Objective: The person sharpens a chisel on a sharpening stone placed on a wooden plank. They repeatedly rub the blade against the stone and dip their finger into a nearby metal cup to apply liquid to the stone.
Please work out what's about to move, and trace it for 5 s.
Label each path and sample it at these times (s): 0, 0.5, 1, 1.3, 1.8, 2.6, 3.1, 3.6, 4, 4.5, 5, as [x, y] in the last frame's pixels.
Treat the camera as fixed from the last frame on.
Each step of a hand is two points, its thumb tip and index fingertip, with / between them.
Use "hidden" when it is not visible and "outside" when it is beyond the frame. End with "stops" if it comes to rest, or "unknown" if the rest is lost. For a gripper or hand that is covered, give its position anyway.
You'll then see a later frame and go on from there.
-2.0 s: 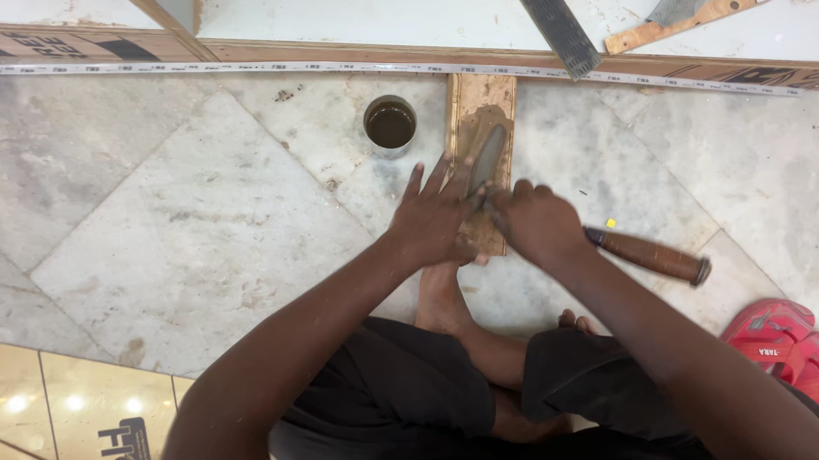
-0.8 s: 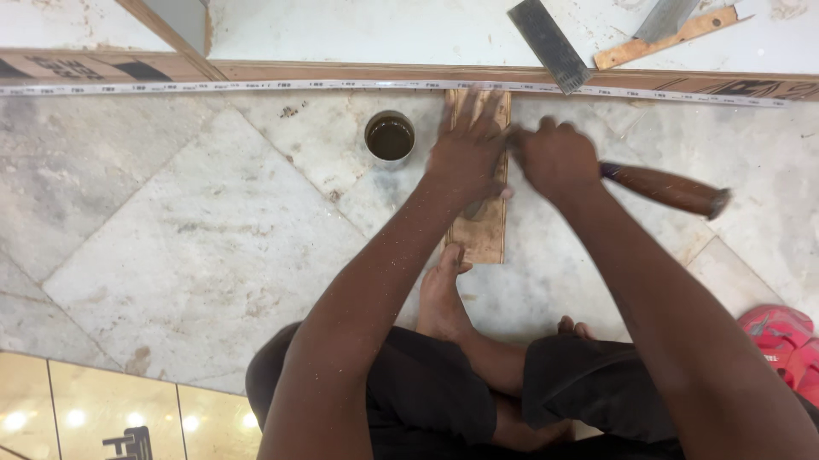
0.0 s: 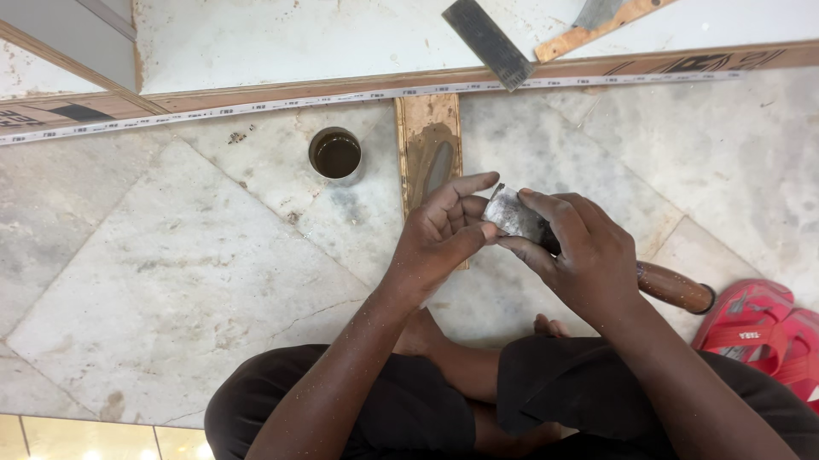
wooden-handled chisel: [601, 258] [617, 263] [615, 262] [613, 261] [583, 255] [554, 242] [566, 258] [559, 263] [554, 267] stops
left hand: [492, 230]/[493, 179] [482, 217]/[477, 164] [481, 207]/[473, 165] [472, 189]/[475, 169] [450, 174]/[503, 201] [447, 181]/[486, 195] [501, 225]/[481, 232] [481, 206]/[503, 204] [485, 211]/[516, 206] [476, 205]/[504, 212] [474, 202]/[494, 212]
right hand: [506, 245]/[528, 195] [501, 251]/[517, 204] [501, 253]/[508, 206] [500, 253]/[507, 207] [505, 263]/[517, 208] [537, 240]/[527, 213] [594, 205]/[535, 212] [580, 210]/[525, 219] [566, 217]/[512, 232] [561, 218]/[512, 236] [556, 221]/[509, 237]

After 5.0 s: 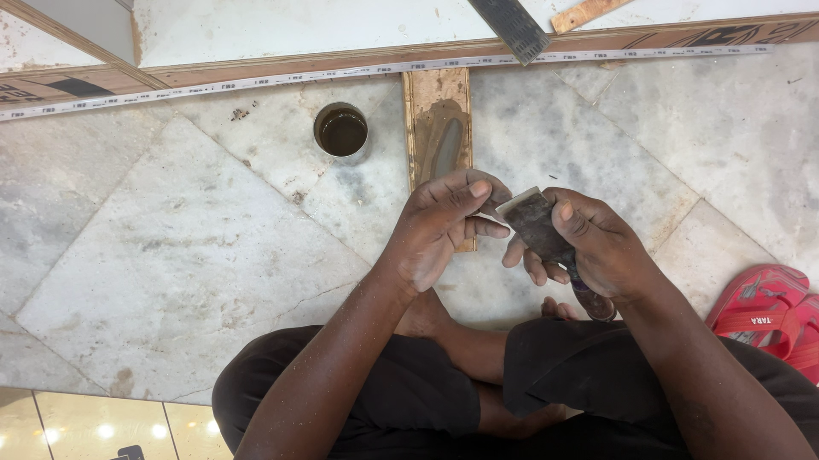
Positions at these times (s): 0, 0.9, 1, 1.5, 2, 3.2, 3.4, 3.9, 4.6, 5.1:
wooden-handled chisel: [558, 253] [558, 256] [565, 248] [575, 238] [545, 204] [457, 120] [457, 137] [517, 168] [564, 175] [562, 179]
left hand: [479, 183]/[501, 194] [470, 172]/[489, 180] [439, 184]/[443, 180] [411, 185]/[411, 197] [417, 175]/[414, 193] [351, 153]/[328, 77] [349, 151]/[330, 78] [361, 159]/[339, 122] [440, 223]/[452, 194] [428, 234]/[447, 197]
right hand: [566, 202]/[516, 220] [558, 200]/[514, 225] [562, 190]/[525, 216] [568, 171]/[535, 198] [520, 197]/[525, 183] [380, 160]/[371, 128] [378, 161]/[366, 121] [461, 177]/[456, 131] [489, 164]/[470, 147] [492, 160]/[477, 141]

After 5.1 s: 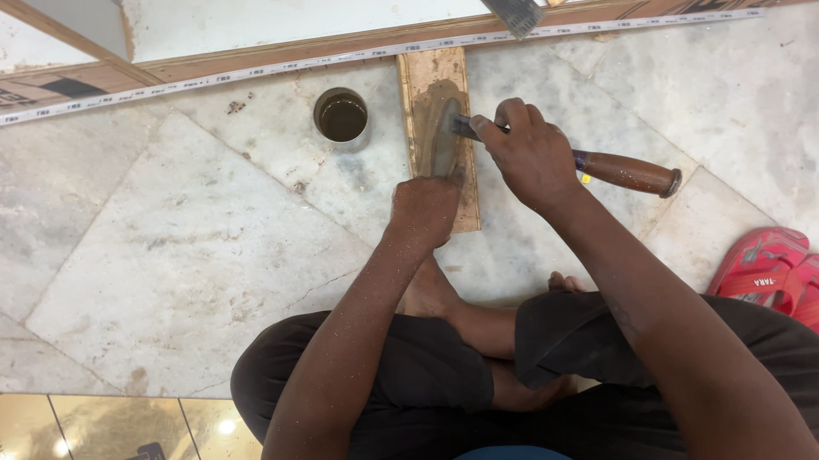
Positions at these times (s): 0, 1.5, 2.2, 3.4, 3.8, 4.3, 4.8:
wooden-handled chisel: [568, 156] [552, 169] [564, 161] [560, 149] [567, 136] [567, 173] [601, 180]
left hand: [432, 219]/[450, 181] [418, 160]/[413, 140] [430, 190]/[448, 145] [470, 206]/[444, 131] [471, 197]/[446, 119] [471, 222]/[452, 153] [428, 128]/[473, 96]
right hand: [496, 140]/[480, 121] [480, 168]/[476, 129] [466, 162]/[459, 136] [467, 150]/[461, 132] [468, 139]/[465, 122] [473, 157]/[470, 145] [503, 152]/[505, 119]

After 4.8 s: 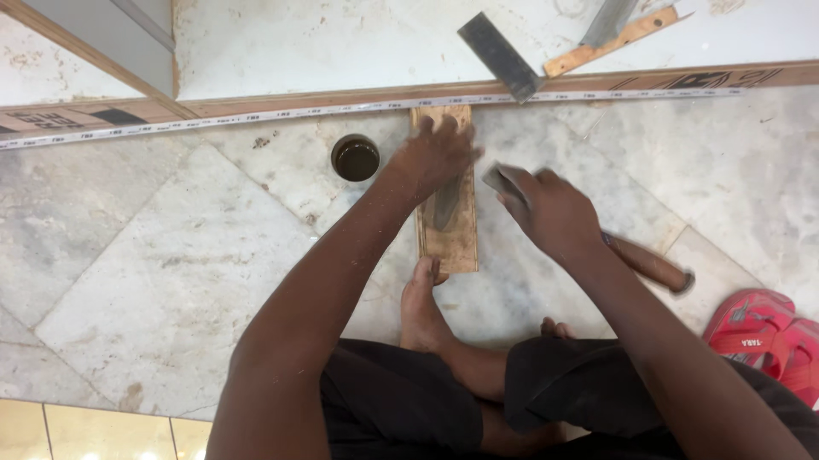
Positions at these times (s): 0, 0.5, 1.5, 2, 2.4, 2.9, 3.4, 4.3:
wooden-handled chisel: [589, 231] [613, 254] [550, 181] [556, 208] [552, 210] [548, 201] [548, 174] [549, 160]
gray oblong sharpening stone: [447, 193] [470, 173] [447, 176] stops
left hand: [435, 173]/[477, 148] [459, 202]/[440, 170] [443, 227]/[446, 191] [461, 265]/[452, 209] [459, 269]/[454, 206] [457, 259]/[454, 193] [466, 226]/[451, 167] [466, 219]/[452, 167]
right hand: [500, 200]/[503, 170] [535, 211]/[543, 181] [463, 198]/[458, 177] [469, 214]/[463, 193] [470, 211]/[464, 195] [467, 209]/[464, 192] [467, 185]/[466, 169] [467, 178]/[468, 163]

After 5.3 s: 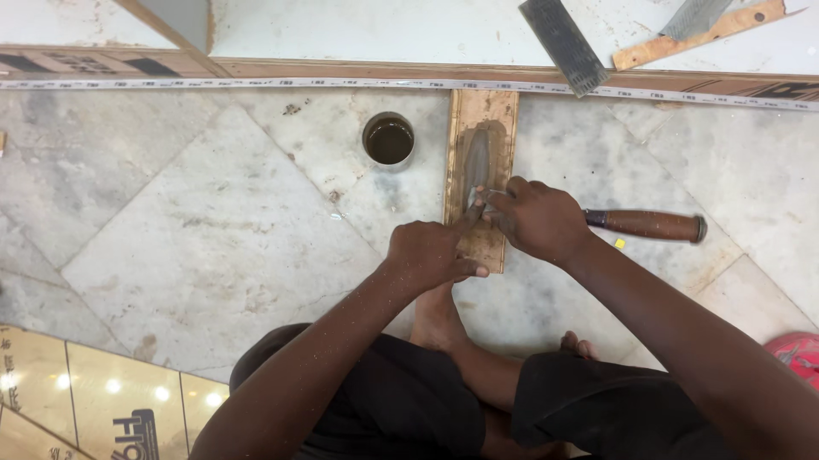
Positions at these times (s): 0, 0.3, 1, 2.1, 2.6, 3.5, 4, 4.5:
wooden-handled chisel: [589, 217] [592, 197] [596, 176] [596, 217] [597, 199] [600, 227] [592, 226] [599, 215]
left hand: [482, 279]/[477, 204] [486, 248]/[485, 187] [492, 242]/[483, 168] [482, 270]/[489, 209] [485, 247]/[489, 185] [495, 291]/[485, 224] [497, 286]/[486, 211] [502, 279]/[488, 193]
right hand: [499, 214]/[495, 198] [497, 195]/[492, 173] [497, 180]/[494, 157] [502, 211]/[505, 195] [504, 202]/[495, 182] [503, 231]/[498, 206] [503, 230]/[494, 203] [502, 214]/[501, 197]

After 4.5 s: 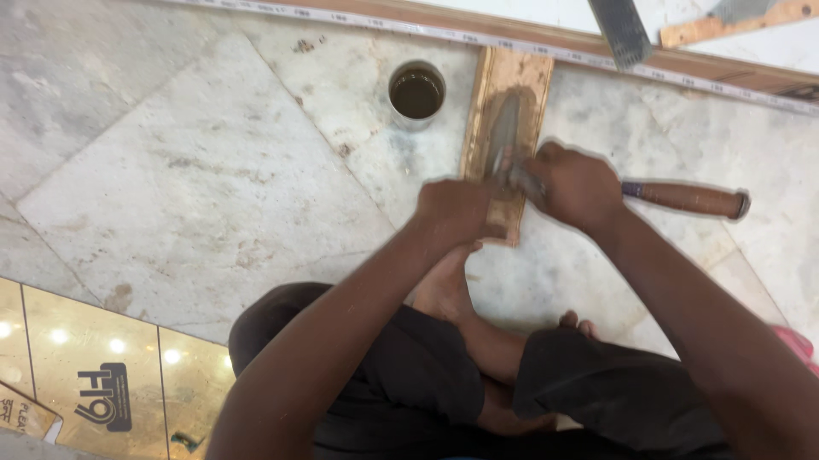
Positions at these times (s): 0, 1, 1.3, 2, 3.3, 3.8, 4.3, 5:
wooden-handled chisel: [623, 188] [621, 202] [622, 188] [618, 164] [620, 161] [625, 153] [626, 166] [627, 168]
left hand: [513, 248]/[506, 156] [503, 261]/[498, 181] [508, 251]/[505, 158] [506, 208]/[500, 140] [515, 199]/[503, 131] [522, 192]/[504, 125] [514, 211]/[504, 152] [508, 209]/[509, 130]
right hand: [518, 180]/[518, 161] [521, 190]/[516, 166] [520, 174]/[517, 150] [519, 149]/[519, 124] [519, 146]/[521, 126] [520, 141]/[521, 113] [519, 158]/[520, 137] [521, 161]/[519, 132]

